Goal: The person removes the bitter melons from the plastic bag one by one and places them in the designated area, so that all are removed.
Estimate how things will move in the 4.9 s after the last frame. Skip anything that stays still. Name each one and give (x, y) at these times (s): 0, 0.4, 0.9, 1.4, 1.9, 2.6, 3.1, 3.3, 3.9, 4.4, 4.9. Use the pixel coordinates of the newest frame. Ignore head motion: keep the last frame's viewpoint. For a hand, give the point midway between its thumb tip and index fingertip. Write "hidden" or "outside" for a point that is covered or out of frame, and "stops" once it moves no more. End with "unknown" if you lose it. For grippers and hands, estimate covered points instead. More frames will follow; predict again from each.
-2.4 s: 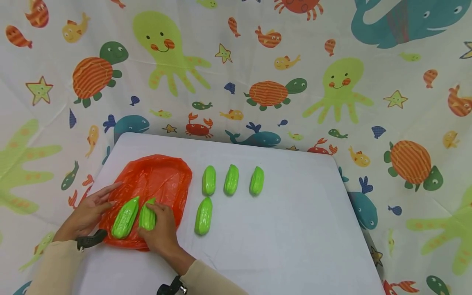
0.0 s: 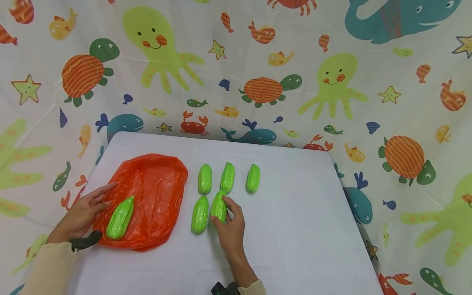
green bitter melon: (218, 209) (225, 212) stops
right hand: (212, 207) (220, 211) (221, 212) (222, 211) (220, 204) (197, 199) (176, 200) (167, 201) (147, 204) (126, 212) (112, 219)

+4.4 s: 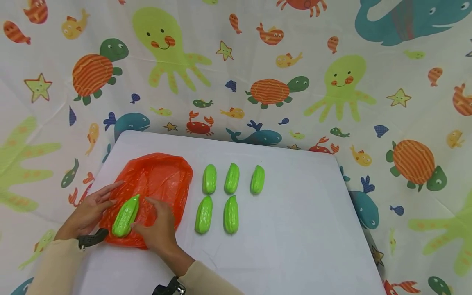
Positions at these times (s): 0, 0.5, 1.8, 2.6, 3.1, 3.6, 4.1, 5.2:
green bitter melon: (126, 216) (126, 216) (130, 213) (142, 207) (150, 206) (160, 205) (174, 202) (210, 197)
right hand: (132, 210) (118, 216) (119, 214) (131, 207) (140, 206) (151, 205) (166, 201) (204, 196)

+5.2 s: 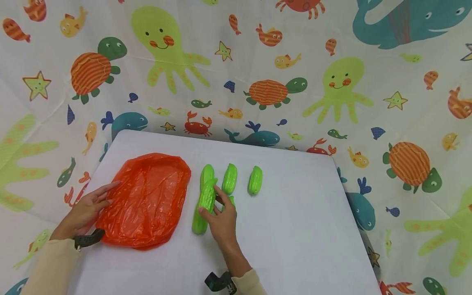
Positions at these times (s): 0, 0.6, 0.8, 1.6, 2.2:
green bitter melon: (207, 197) (226, 199) (231, 200) (251, 207) (254, 211)
right hand: (202, 196) (221, 197) (226, 199) (247, 206) (251, 211)

